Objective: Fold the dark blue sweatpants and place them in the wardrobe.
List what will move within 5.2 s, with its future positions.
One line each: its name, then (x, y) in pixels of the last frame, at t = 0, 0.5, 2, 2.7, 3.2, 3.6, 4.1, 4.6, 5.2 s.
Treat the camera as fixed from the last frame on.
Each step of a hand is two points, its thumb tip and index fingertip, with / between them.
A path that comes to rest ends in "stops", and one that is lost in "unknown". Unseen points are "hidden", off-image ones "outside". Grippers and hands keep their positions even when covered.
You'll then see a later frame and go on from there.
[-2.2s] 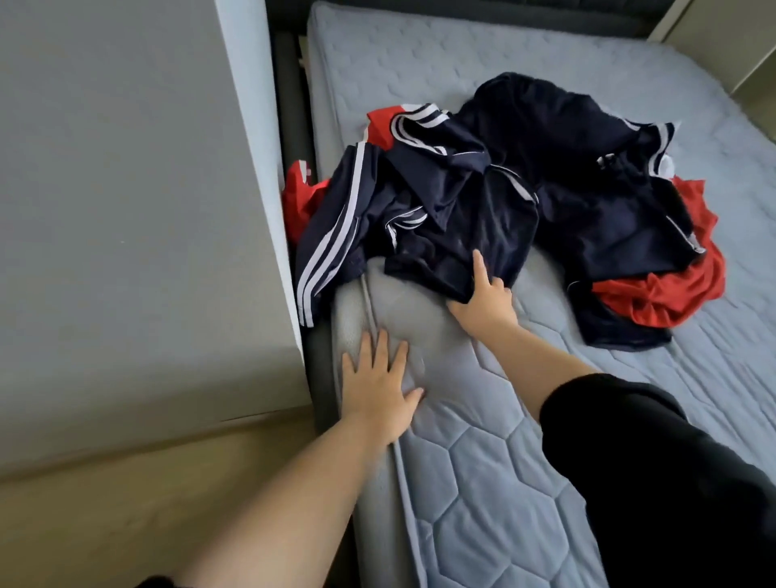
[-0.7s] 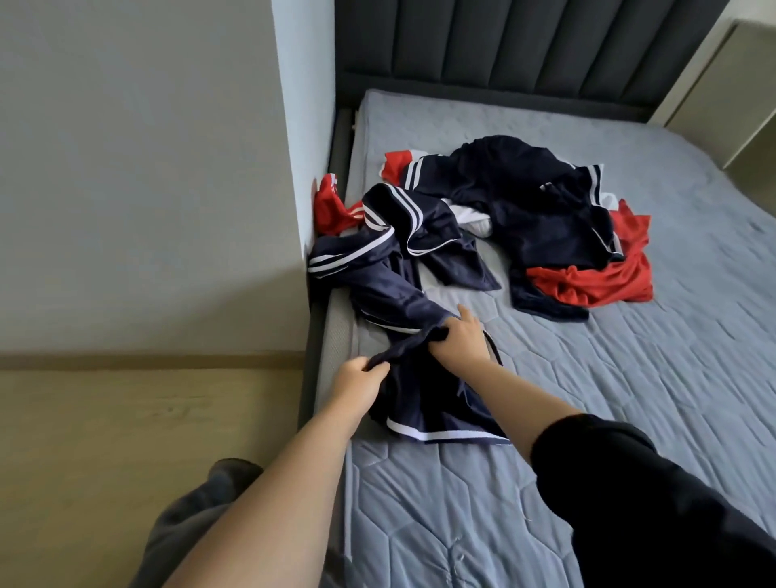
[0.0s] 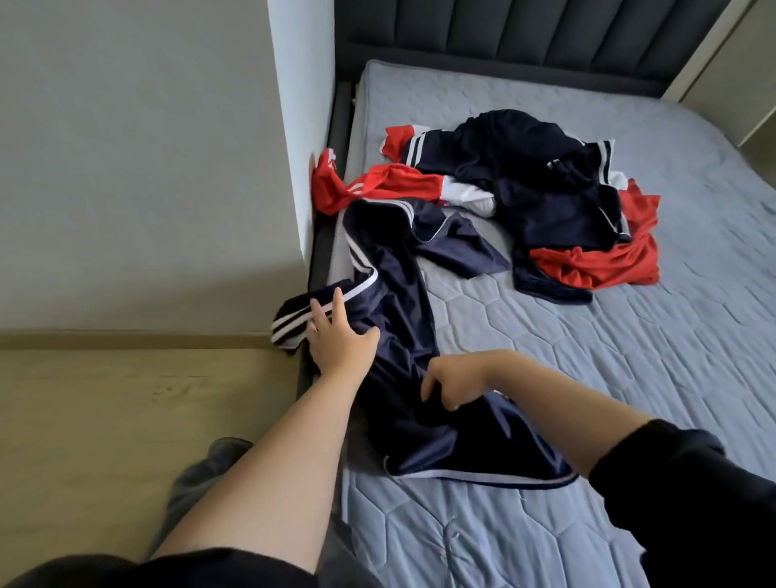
dark blue sweatpants with white stripes: (406, 352) (418, 369) outside outside outside outside outside outside outside
left hand: (371, 326)/(334, 287) (384, 350)/(382, 348) outside unknown
right hand: (451, 400)/(418, 404) (458, 364)/(439, 303) outside unknown

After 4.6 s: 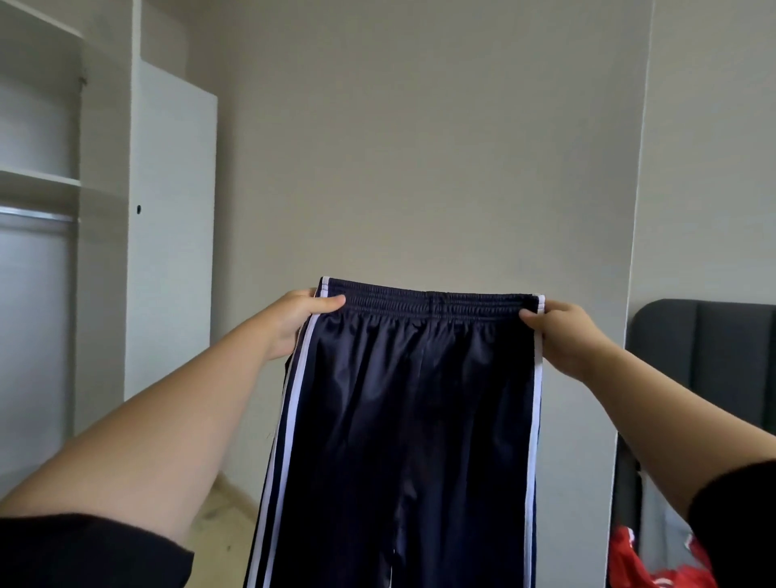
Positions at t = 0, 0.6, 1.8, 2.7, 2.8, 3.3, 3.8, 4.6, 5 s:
dark blue sweatpants with white stripes: (410, 455) (436, 478) (461, 514) (549, 433) (590, 467) outside outside outside outside
left hand: (345, 305)/(351, 306) (406, 328)/(397, 326) (450, 373)/(486, 336) (510, 419)/(543, 436) (551, 437)/(587, 449) outside outside outside outside
right hand: (517, 316)/(506, 311) (486, 323)/(505, 341) (485, 332)/(490, 339) (681, 372)/(681, 377) outside unknown

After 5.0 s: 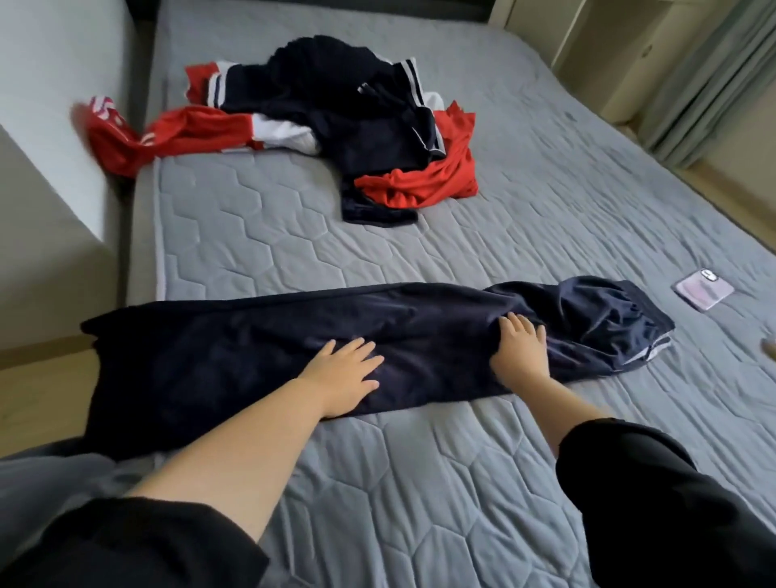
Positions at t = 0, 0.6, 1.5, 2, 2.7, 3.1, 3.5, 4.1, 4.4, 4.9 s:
dark blue sweatpants with white stripes: (376, 339) (332, 352) (290, 354) (282, 329) (270, 363) (270, 362) (242, 369) (270, 323) (319, 358) (321, 363)
left hand: (376, 376)/(383, 348) (123, 381)/(99, 384) (74, 342)/(82, 342) (114, 332)/(121, 332) (84, 325)/(78, 328) (98, 365)/(104, 361) (6, 366)/(12, 378) (72, 354)/(67, 333) (185, 339)/(179, 313) (210, 319)/(210, 288)
right hand: (498, 350)/(503, 315) (211, 354)/(236, 316) (214, 350)/(239, 315) (169, 331)/(168, 305) (189, 309)/(203, 302) (207, 306)/(226, 318) (183, 306)/(191, 321) (150, 297)/(157, 279) (298, 298)/(308, 296) (312, 320)/(295, 320)

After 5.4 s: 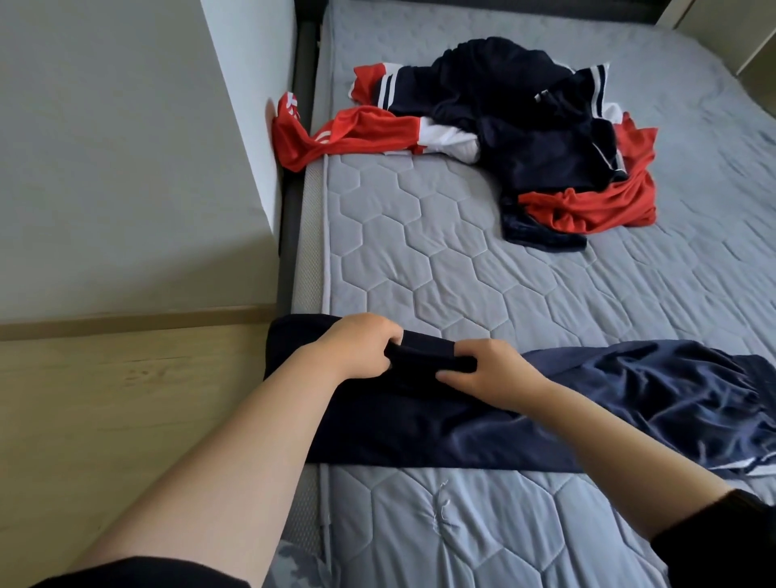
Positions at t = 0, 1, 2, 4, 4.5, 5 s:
dark blue sweatpants with white stripes: (497, 418) (506, 410) (482, 351) (528, 388) (526, 381) (526, 398)
left hand: (384, 359)/(388, 357) (392, 347)/(380, 331) (369, 401)/(381, 374) (471, 446)/(454, 457) (411, 407)/(410, 375) (385, 426)/(392, 441)
right hand: (438, 370)/(456, 377) (528, 397)/(528, 377) (506, 442)/(502, 401) (740, 438)/(752, 456) (490, 441)/(493, 420) (526, 458)/(519, 454)

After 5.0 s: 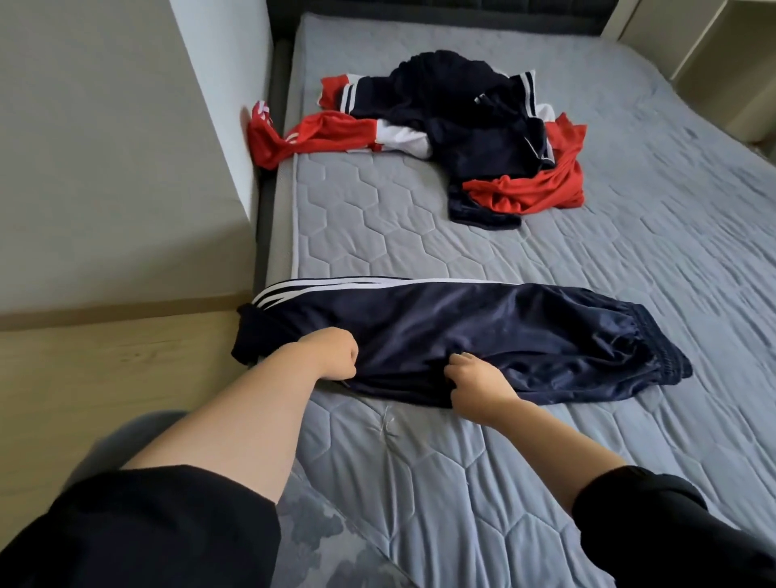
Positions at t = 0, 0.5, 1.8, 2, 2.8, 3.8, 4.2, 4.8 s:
dark blue sweatpants with white stripes: (455, 337) (446, 341) (403, 333) (405, 336) (379, 333) (427, 337) (437, 340) (447, 338)
left hand: (340, 364)/(345, 375) (290, 352)/(302, 344) (228, 355)/(228, 335) (231, 393)/(255, 400) (197, 336)/(209, 322) (332, 371)/(330, 365) (330, 377)/(337, 356) (258, 344)/(263, 338)
right hand: (457, 387)/(453, 386) (385, 388)/(372, 372) (302, 342)/(288, 330) (289, 360)/(282, 350) (303, 262)/(310, 268) (400, 380)/(388, 372) (389, 358)/(390, 362) (368, 327)/(373, 339)

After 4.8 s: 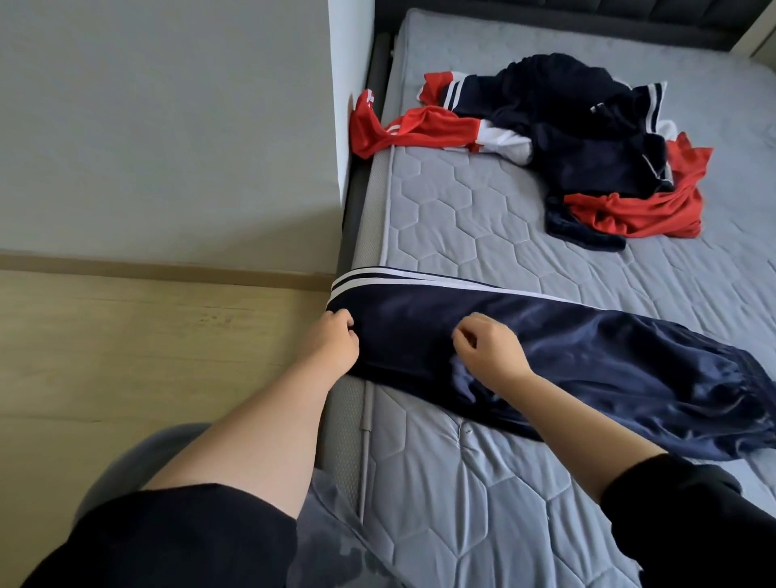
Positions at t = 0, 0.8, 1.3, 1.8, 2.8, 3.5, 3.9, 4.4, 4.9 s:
dark blue sweatpants with white stripes: (546, 358) (508, 341) (517, 345) (526, 355) (523, 351) (521, 356) (525, 356) stops
left hand: (345, 328)/(348, 324) (311, 284)/(311, 293) (333, 299)/(333, 284) (414, 365)/(420, 357) (364, 353)/(372, 349) (304, 326)/(316, 326) (345, 348)/(350, 343) (477, 403)/(488, 361) (530, 414)/(536, 366)
right hand: (460, 332)/(463, 345) (437, 281)/(443, 287) (423, 300)/(434, 277) (448, 392)/(453, 391) (439, 378)/(430, 371) (442, 381)/(438, 378) (448, 398)/(441, 389) (538, 397)/(546, 368) (592, 360)/(604, 339)

